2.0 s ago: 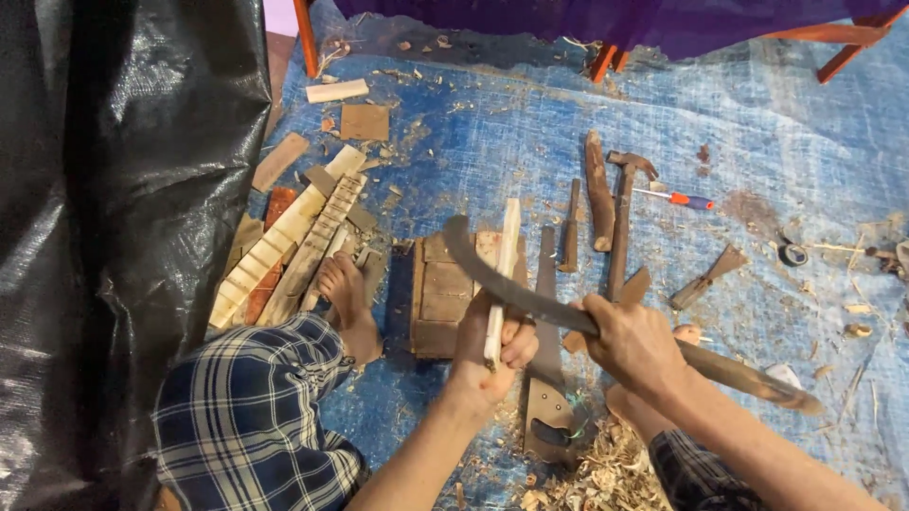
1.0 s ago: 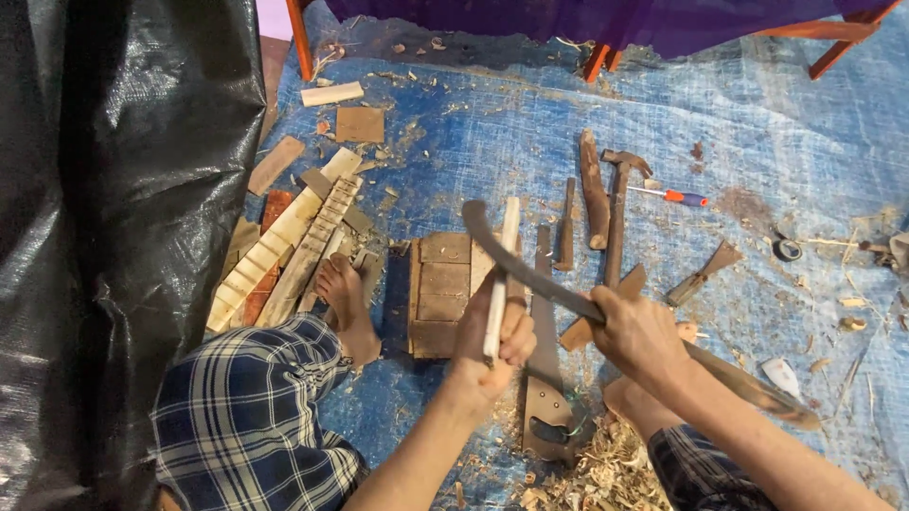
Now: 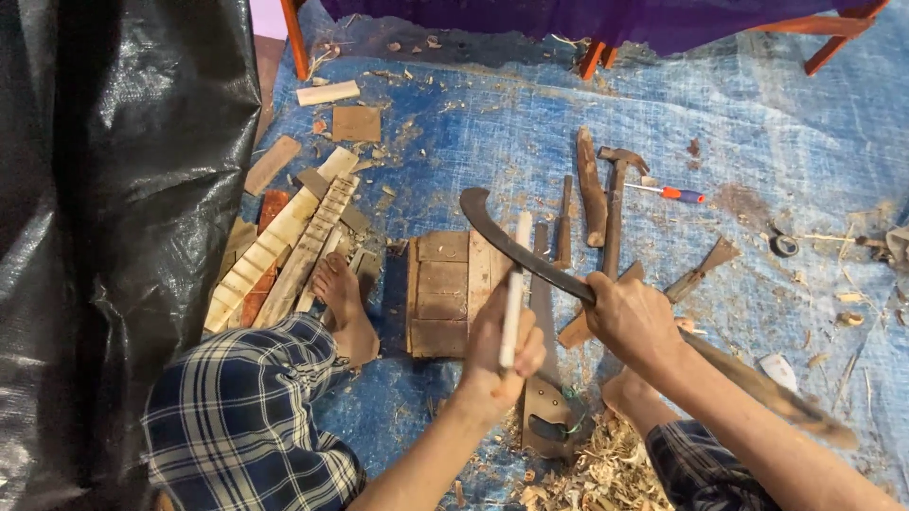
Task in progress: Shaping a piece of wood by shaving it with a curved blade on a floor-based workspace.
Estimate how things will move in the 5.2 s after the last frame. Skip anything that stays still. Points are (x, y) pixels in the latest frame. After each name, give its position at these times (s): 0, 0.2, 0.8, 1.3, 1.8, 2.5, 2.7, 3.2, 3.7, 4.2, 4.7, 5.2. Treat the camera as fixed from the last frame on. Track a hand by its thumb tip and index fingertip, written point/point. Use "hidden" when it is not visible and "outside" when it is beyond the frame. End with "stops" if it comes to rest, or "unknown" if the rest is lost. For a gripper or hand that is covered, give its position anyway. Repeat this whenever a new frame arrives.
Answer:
curved billhook with wooden handle: (571, 284) (574, 286) (579, 285) (582, 273) (573, 292) (572, 308) (575, 297) (590, 287) (582, 292) (563, 304) (555, 324) (543, 332)
short pale wooden plank: (514, 292) (511, 289) (513, 295) (525, 303) (520, 295) (508, 279) (522, 309) (530, 309) (518, 300) (506, 298) (496, 287) (485, 285)
left hand: (507, 285)/(525, 264) (514, 280)/(519, 301) (503, 290)/(522, 300) (519, 292)/(542, 262) (511, 291)/(531, 262) (488, 275)/(505, 261) (499, 300)/(518, 275) (512, 294)/(507, 254) (502, 290)/(525, 282) (495, 276)/(515, 278) (473, 293)/(492, 309) (496, 307)/(506, 285)
right hand: (586, 293)/(603, 296) (587, 287)/(605, 298) (604, 304)/(605, 292) (597, 283)/(607, 290) (588, 300)/(597, 298) (596, 316)/(597, 307) (590, 293)/(607, 302) (613, 293)/(615, 290) (597, 299)/(598, 295) (578, 324)/(578, 308) (581, 340)/(574, 327) (570, 336)/(568, 332)

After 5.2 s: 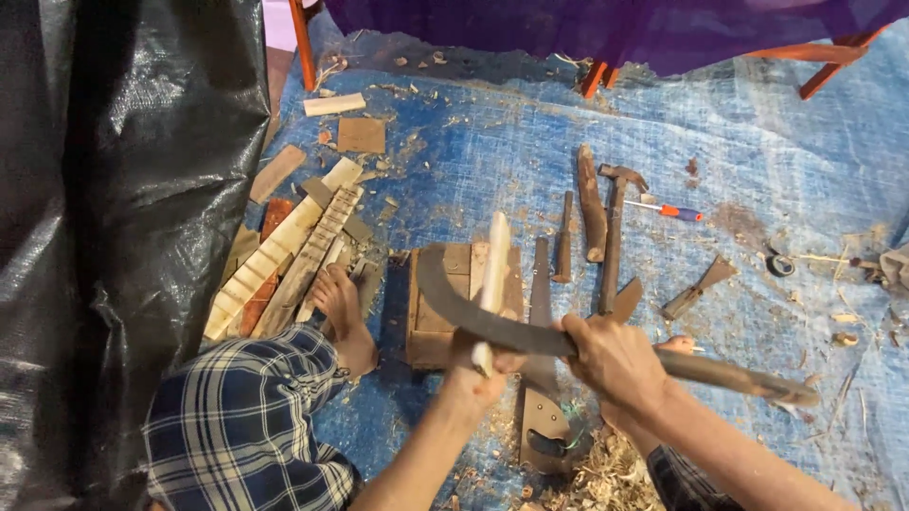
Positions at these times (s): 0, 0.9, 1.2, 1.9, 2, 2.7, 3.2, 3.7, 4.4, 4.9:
curved billhook with wooden handle: (547, 341) (581, 299) (598, 279) (569, 336) (567, 334) (630, 268) (626, 267) (594, 302) (651, 270) (657, 272)
short pale wooden plank: (491, 292) (527, 311) (539, 324) (506, 295) (510, 299) (540, 326) (572, 353) (522, 310) (533, 324) (521, 307)
left hand: (502, 314)/(511, 293) (505, 304)/(536, 284) (529, 309)/(552, 280) (489, 301)/(502, 283) (502, 295)/(513, 279) (520, 305)/(532, 273) (548, 338)/(564, 299) (502, 302)/(525, 276) (521, 312)/(516, 275) (505, 297)/(505, 284)
right hand: (574, 346)/(572, 341) (600, 305)/(611, 311) (611, 290)/(628, 301) (598, 347)/(597, 338) (595, 344)/(596, 334) (636, 283)/(648, 310) (633, 286)/(626, 282) (618, 323)/(621, 314) (649, 286)/(657, 309) (661, 295)/(662, 311)

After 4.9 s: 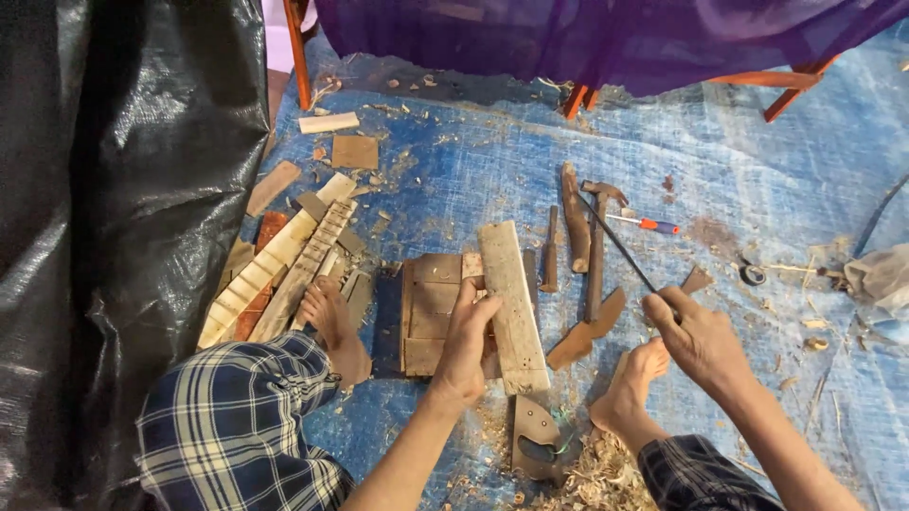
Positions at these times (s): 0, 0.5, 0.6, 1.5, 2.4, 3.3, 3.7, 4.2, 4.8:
curved billhook with wooden handle: (641, 275) (612, 291) (603, 302) (584, 282) (563, 297) (573, 307) (589, 292) (567, 312) (521, 378)
short pale wooden plank: (513, 308) (498, 312) (504, 318) (538, 362) (517, 341) (515, 335) (516, 339) (498, 328) (477, 315)
left hand: (498, 298)/(497, 286) (494, 295)/(505, 281) (494, 299)/(507, 286) (544, 317)/(551, 280) (527, 310)/(514, 271) (511, 302)/(531, 273) (509, 304)/(538, 284) (492, 288)/(497, 333) (477, 306)/(504, 269)
right hand: (645, 297)/(647, 313) (611, 311)/(622, 335) (598, 320)/(612, 337) (589, 294)/(589, 299) (570, 302)/(581, 315) (575, 326)/(583, 338) (592, 309)/(597, 327) (570, 330)/(576, 343) (523, 397)/(535, 388)

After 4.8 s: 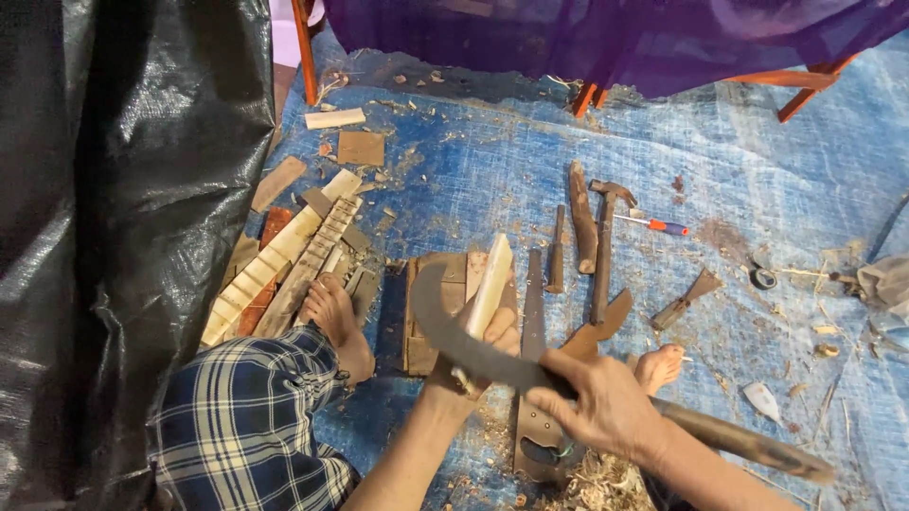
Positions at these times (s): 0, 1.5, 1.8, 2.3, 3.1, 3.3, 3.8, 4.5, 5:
curved billhook with wooden handle: (525, 375) (529, 367) (534, 361) (546, 326) (566, 311) (541, 329) (529, 348) (554, 321) (571, 272)
short pale wooden plank: (483, 311) (494, 315) (488, 317) (506, 332) (511, 331) (494, 327) (498, 327) (499, 324) (531, 349)
left hand: (483, 301)/(511, 265) (493, 310)/(510, 327) (493, 303)/(508, 324) (505, 310)/(530, 318) (514, 311)/(541, 310) (492, 308)/(504, 324) (495, 304)/(504, 326) (501, 304)/(503, 328) (557, 344)/(562, 275)
right hand: (528, 393)/(539, 385) (536, 383)/(539, 381) (538, 382)/(547, 369) (548, 341)/(548, 341) (567, 334)/(574, 344) (541, 346)/(558, 340) (522, 370)/(545, 350) (554, 338)/(574, 332) (578, 284)/(586, 285)

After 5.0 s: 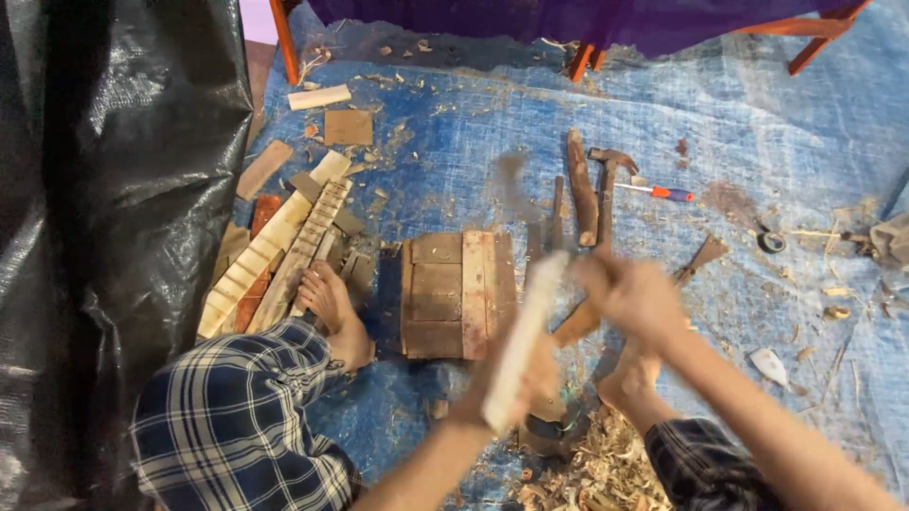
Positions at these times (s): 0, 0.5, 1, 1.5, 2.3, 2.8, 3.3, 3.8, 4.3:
curved billhook with wooden handle: (567, 255) (565, 308) (550, 302) (575, 292) (564, 296) (570, 272) (609, 261) stops
short pale wooden plank: (524, 341) (505, 319) (500, 321) (505, 324) (509, 328) (512, 338) (498, 311) (506, 300) (504, 303)
left hand: (550, 336)/(555, 261) (503, 292)/(531, 299) (493, 305)/(523, 295) (507, 291)/(535, 286) (512, 303)/(543, 296) (522, 309)/(551, 297) (489, 275)/(523, 257) (513, 286)/(484, 236) (489, 270)/(494, 238)
right hand: (574, 268)/(583, 269) (568, 325)/(581, 332) (550, 317)/(568, 318) (582, 313)/(582, 321) (566, 313)/(578, 322) (574, 292)/(578, 293) (612, 284)/(619, 305) (612, 285)/(617, 309) (614, 289)/(621, 314)

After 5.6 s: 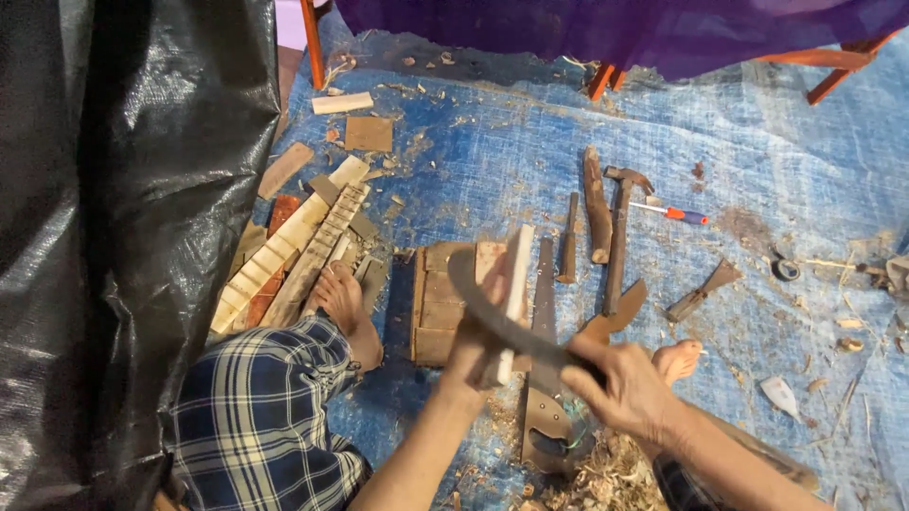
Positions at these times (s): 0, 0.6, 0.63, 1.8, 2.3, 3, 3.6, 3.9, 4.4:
curved billhook with wooden handle: (552, 356) (554, 342) (552, 338) (584, 321) (578, 329) (593, 286) (597, 297) (580, 330) (541, 359)
short pale wooden plank: (510, 304) (503, 296) (502, 296) (521, 320) (520, 321) (541, 345) (524, 333) (516, 320) (499, 312)
left hand: (516, 283)/(532, 281) (515, 278)/(531, 284) (518, 281)/(534, 287) (514, 288)/(529, 255) (512, 289)/(542, 281) (543, 316)/(537, 280) (523, 294)/(533, 269) (509, 291)/(535, 286) (507, 303)/(527, 275)
right hand: (565, 370)/(568, 382) (553, 359)/(566, 362) (556, 350)/(569, 358) (588, 339)/(595, 340) (584, 346)/(597, 360) (596, 310)/(611, 320) (605, 313)/(609, 329) (580, 341)/(590, 356) (550, 377)/(564, 376)

